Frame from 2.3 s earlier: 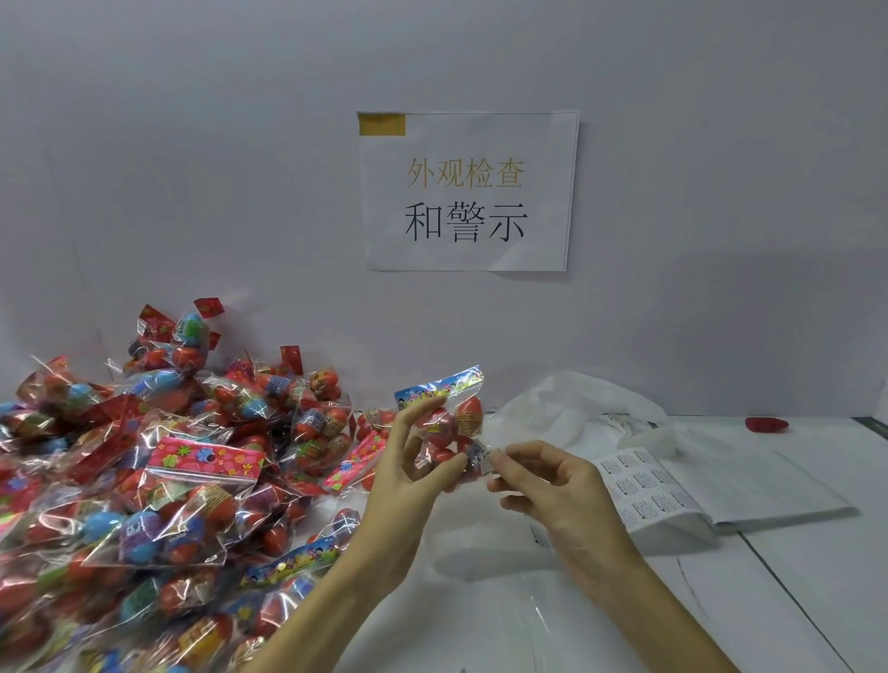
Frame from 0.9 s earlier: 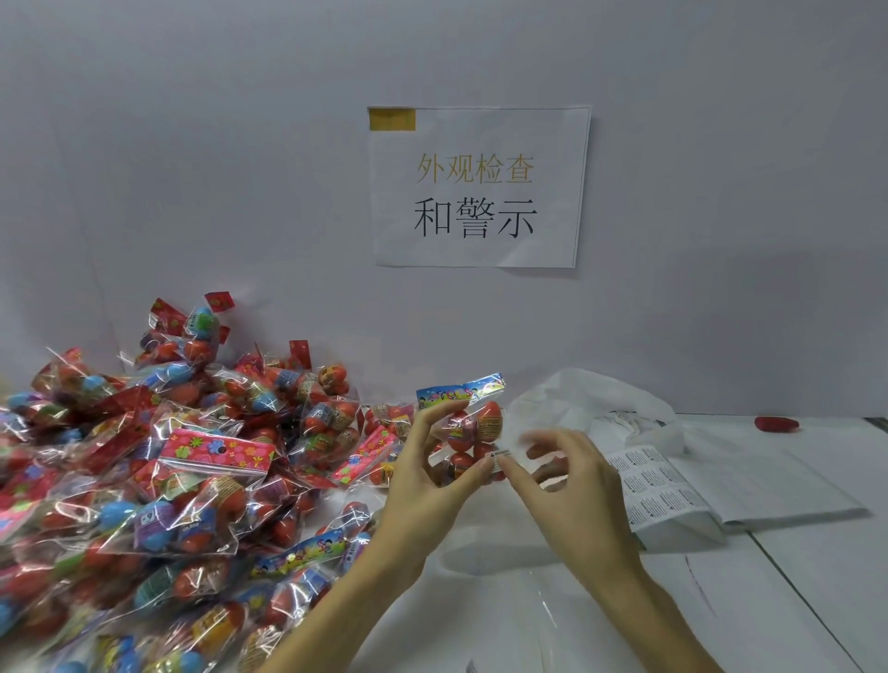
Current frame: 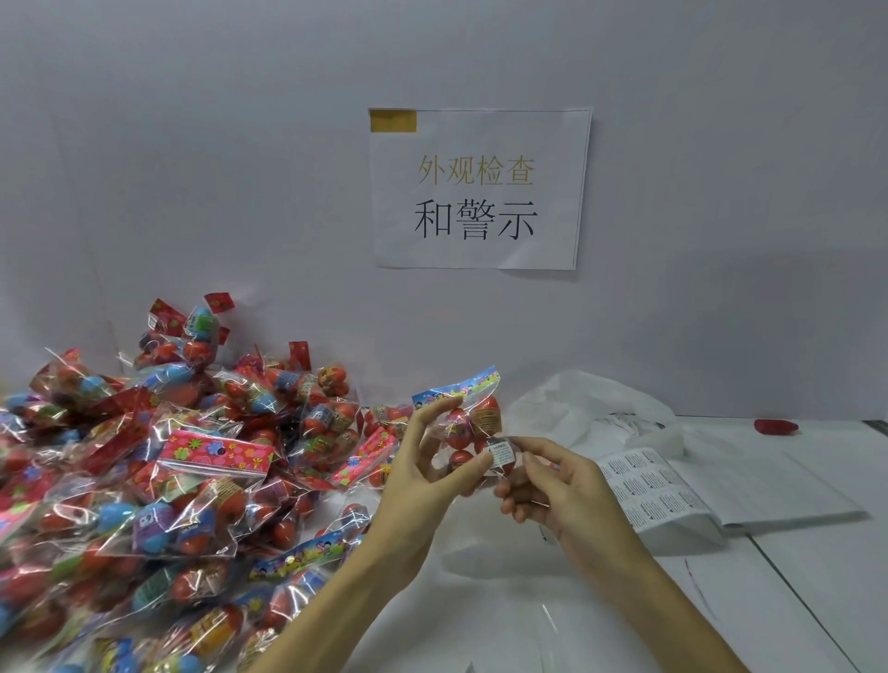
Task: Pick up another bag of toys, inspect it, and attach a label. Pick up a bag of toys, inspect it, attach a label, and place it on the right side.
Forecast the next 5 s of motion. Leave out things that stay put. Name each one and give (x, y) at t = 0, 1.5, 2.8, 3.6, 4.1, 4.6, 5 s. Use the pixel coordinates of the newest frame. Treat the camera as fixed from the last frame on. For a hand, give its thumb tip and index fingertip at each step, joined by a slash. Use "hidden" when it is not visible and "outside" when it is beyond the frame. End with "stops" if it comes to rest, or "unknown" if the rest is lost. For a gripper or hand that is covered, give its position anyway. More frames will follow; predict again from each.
toy egg bag with blue header: (465, 425) (516, 460) hidden hidden hidden hidden hidden
toy egg bag with red header: (386, 423) (386, 423) (390, 419) (379, 379) (511, 457) (513, 467) (515, 464)
small white label: (501, 454) (485, 486) hidden hidden hidden hidden hidden
left hand: (493, 454)/(460, 396) (460, 432)/(470, 424) (433, 458)/(437, 413) (400, 371)/(400, 400) (495, 446)/(473, 411) (459, 427)/(475, 441) (471, 429)/(487, 440)
right hand: (524, 455)/(497, 445) (542, 424)/(520, 431) (694, 397)/(664, 362) (574, 427)/(543, 425) (530, 430)/(501, 439) (535, 429)/(511, 433) (536, 434)/(522, 454)

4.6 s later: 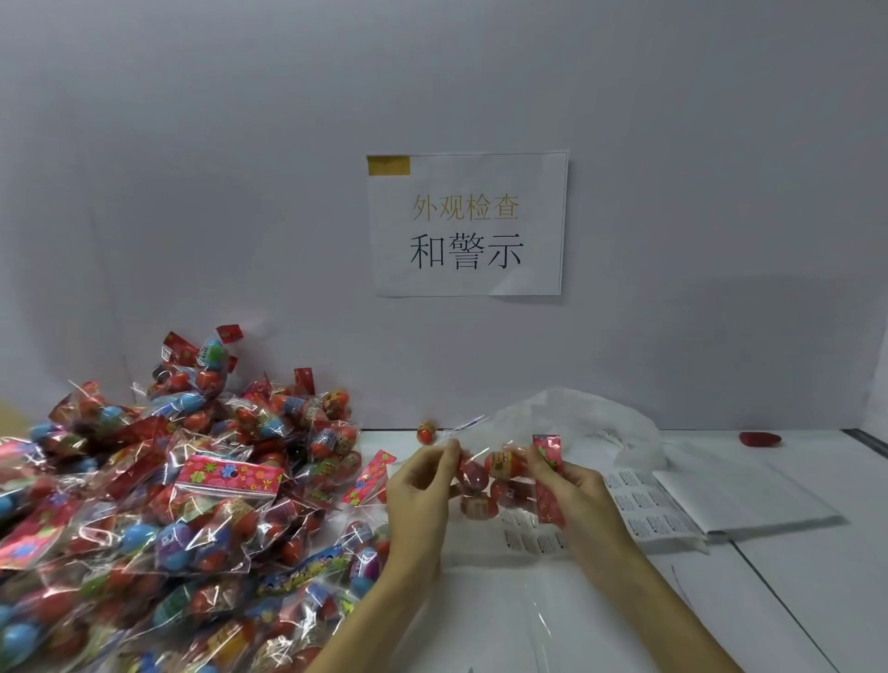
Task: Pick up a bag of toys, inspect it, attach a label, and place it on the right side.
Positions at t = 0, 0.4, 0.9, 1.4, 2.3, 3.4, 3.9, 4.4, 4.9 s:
toy egg bag with red header: (505, 480) (507, 478) (476, 458) (491, 438) (484, 490) (480, 488) (496, 502) (489, 457) (516, 436)
left hand: (455, 445)/(471, 458) (466, 447)/(482, 456) (453, 438)/(465, 453) (446, 437)/(434, 438) (461, 442)/(465, 440) (445, 440)/(452, 453) (465, 445)/(471, 447) (500, 468)/(494, 445) (497, 478)/(500, 430)
right hand: (525, 445)/(504, 449) (526, 449)/(515, 469) (500, 463)/(494, 464) (519, 454)/(515, 422) (536, 444)/(512, 460) (502, 462)/(484, 454) (518, 458)/(492, 475) (518, 442)/(480, 463) (527, 461)/(498, 449)

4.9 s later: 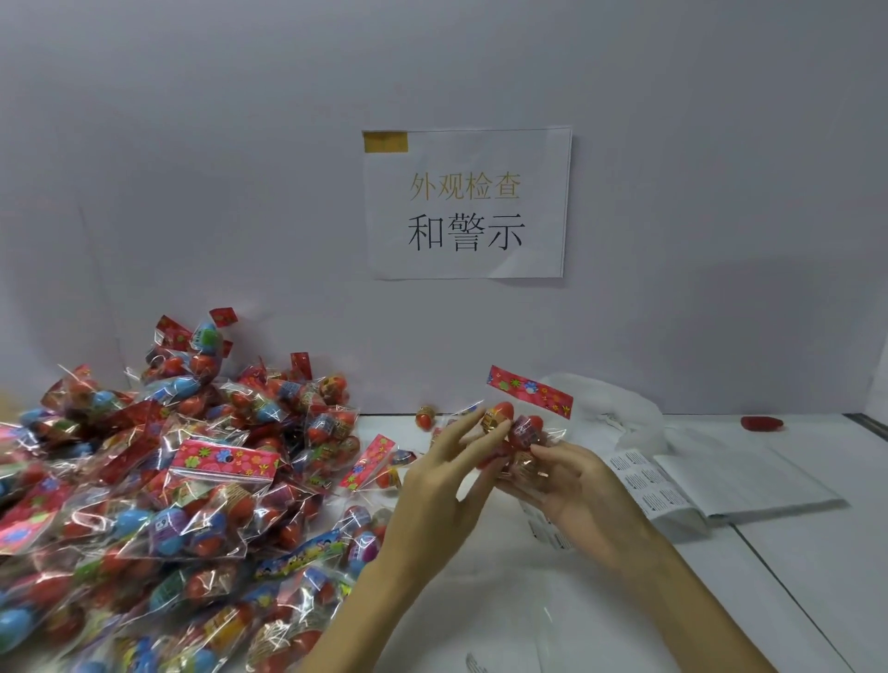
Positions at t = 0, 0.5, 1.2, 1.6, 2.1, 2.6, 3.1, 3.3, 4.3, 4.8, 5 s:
toy egg bag with red header: (516, 420) (513, 425) (501, 425) (505, 430) (493, 426) (491, 422) (423, 417) (431, 422) (468, 444) stops
white label backing strip: (634, 486) (634, 486) (634, 486) (634, 486) (634, 486) (634, 486) (634, 486) (615, 490) (614, 484) (610, 480) (609, 478)
left hand: (497, 462)/(501, 414) (489, 457)/(507, 444) (475, 440)/(483, 423) (487, 434)/(492, 428) (461, 422)/(488, 430) (463, 437)/(487, 430) (444, 426)/(390, 390) (441, 431)/(445, 411) (477, 489)/(480, 464) (492, 489)/(492, 472) (488, 482)/(488, 459)
right hand: (527, 445)/(498, 434) (524, 446)/(495, 431) (519, 435)/(503, 432) (500, 457)/(523, 414) (518, 449)/(524, 391) (522, 439)/(532, 412) (524, 481)/(517, 447) (515, 552)/(502, 472) (501, 477)/(519, 475) (501, 486)/(519, 492) (507, 488)/(516, 490)

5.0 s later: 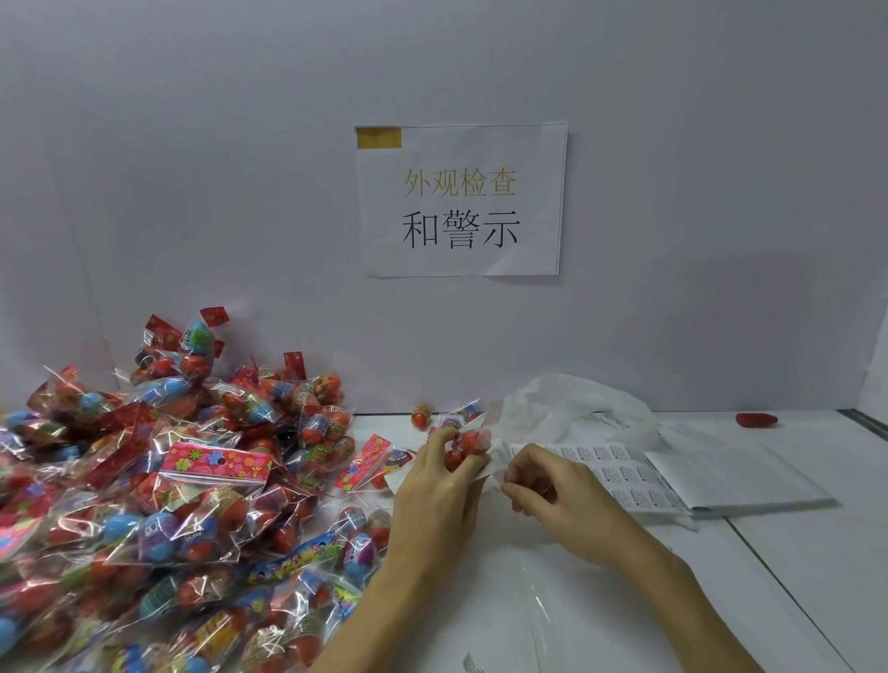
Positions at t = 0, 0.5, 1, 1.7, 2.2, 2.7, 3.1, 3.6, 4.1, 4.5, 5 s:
toy egg bag with red header: (469, 441) (471, 440) (471, 440) (472, 440) (453, 405) (484, 430) (461, 415) (451, 425) (467, 421) stops
small white label: hidden hidden hidden (509, 468) (531, 429) (506, 458) (500, 437) (534, 419) (493, 448) stops
white label backing strip: (608, 477) (610, 479) (616, 479) (615, 479) (628, 478) stops
left hand: (485, 481)/(485, 458) (482, 479)/(488, 455) (480, 483)/(487, 453) (481, 478)/(489, 450) (496, 465)/(481, 433) (504, 473)/(490, 456) (494, 451)/(490, 445) (468, 440)/(470, 412) (480, 453)/(485, 419) stops
right hand: (504, 488)/(513, 490) (496, 482)/(521, 488) (513, 486)/(511, 485) (516, 483)/(512, 494) (542, 433)/(535, 441) (512, 455)/(505, 461) (522, 441)/(511, 437) (542, 429)/(537, 425) (507, 447)/(507, 444) stops

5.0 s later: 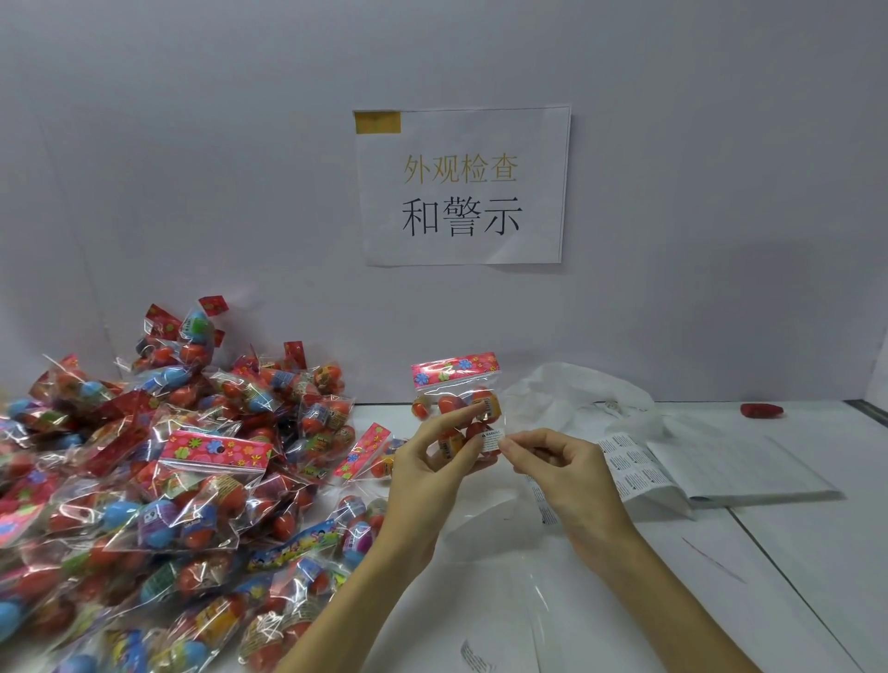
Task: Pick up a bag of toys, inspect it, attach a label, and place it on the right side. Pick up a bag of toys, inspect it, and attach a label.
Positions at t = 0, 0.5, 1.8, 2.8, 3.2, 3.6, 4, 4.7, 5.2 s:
toy egg bag with red header: (461, 407) (465, 413) (473, 433) (478, 413) (532, 416) (498, 417) (592, 389) hidden hidden
toy egg bag with red header: hidden hidden hidden hidden hidden hidden hidden (386, 416) (468, 422)
small white label: (491, 440) (493, 446) (512, 447) (490, 454) hidden hidden hidden hidden hidden
left hand: (482, 437)/(481, 404) (483, 445)/(494, 412) (469, 416)/(444, 399) (451, 418)/(457, 409) (474, 424)/(469, 402) (502, 445)/(491, 420) (429, 422)/(443, 410) (397, 428)/(378, 390) (487, 440)/(448, 369)
right hand: (503, 437)/(504, 436) (537, 424)/(530, 450) (521, 426)/(499, 447) (533, 422)/(530, 407) (523, 422)/(509, 418) (508, 424)/(490, 420) (621, 384)/(585, 383) (570, 406)/(536, 403) (516, 414)/(491, 411)

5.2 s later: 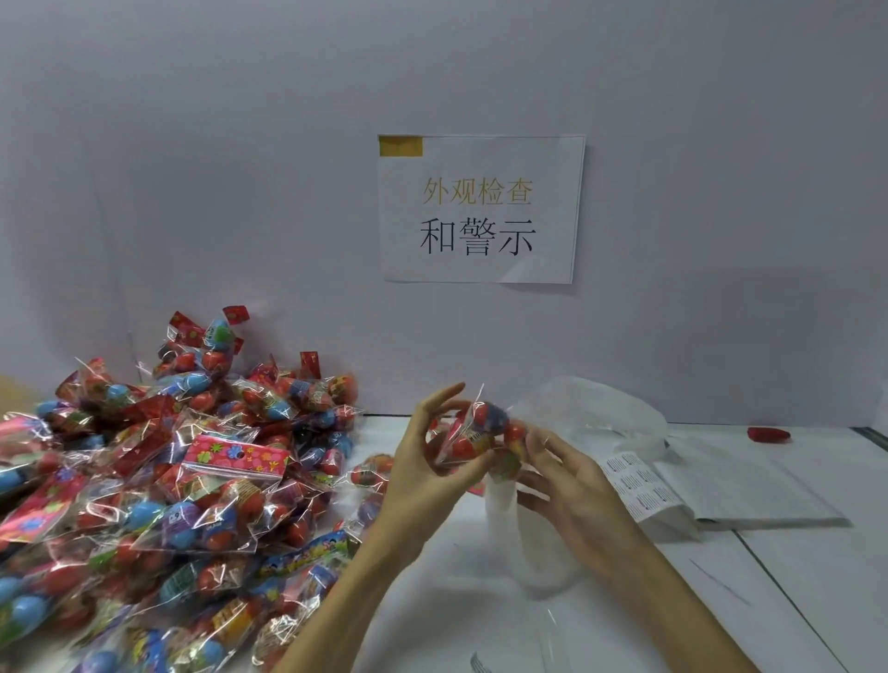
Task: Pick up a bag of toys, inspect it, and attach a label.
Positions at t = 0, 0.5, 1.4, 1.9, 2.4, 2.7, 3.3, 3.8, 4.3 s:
toy egg bag with red header: (481, 437) (466, 436) (477, 439) (477, 492) (480, 463) (477, 478) (490, 424) (500, 459) (501, 468)
left hand: (500, 455)/(464, 384) (448, 416)/(446, 412) (431, 411)/(441, 404) (461, 432)/(469, 437) (439, 439)/(446, 416) (456, 430)/(464, 430) (460, 409)/(474, 400) (477, 435)/(479, 425) (466, 430)/(478, 431)
right hand: (529, 431)/(503, 426) (518, 437)/(493, 429) (524, 444)/(513, 445) (526, 437)/(513, 481) (512, 449)/(509, 459) (516, 458)/(507, 468) (517, 452)/(513, 429) (534, 425)/(516, 433) (541, 428)/(520, 448)

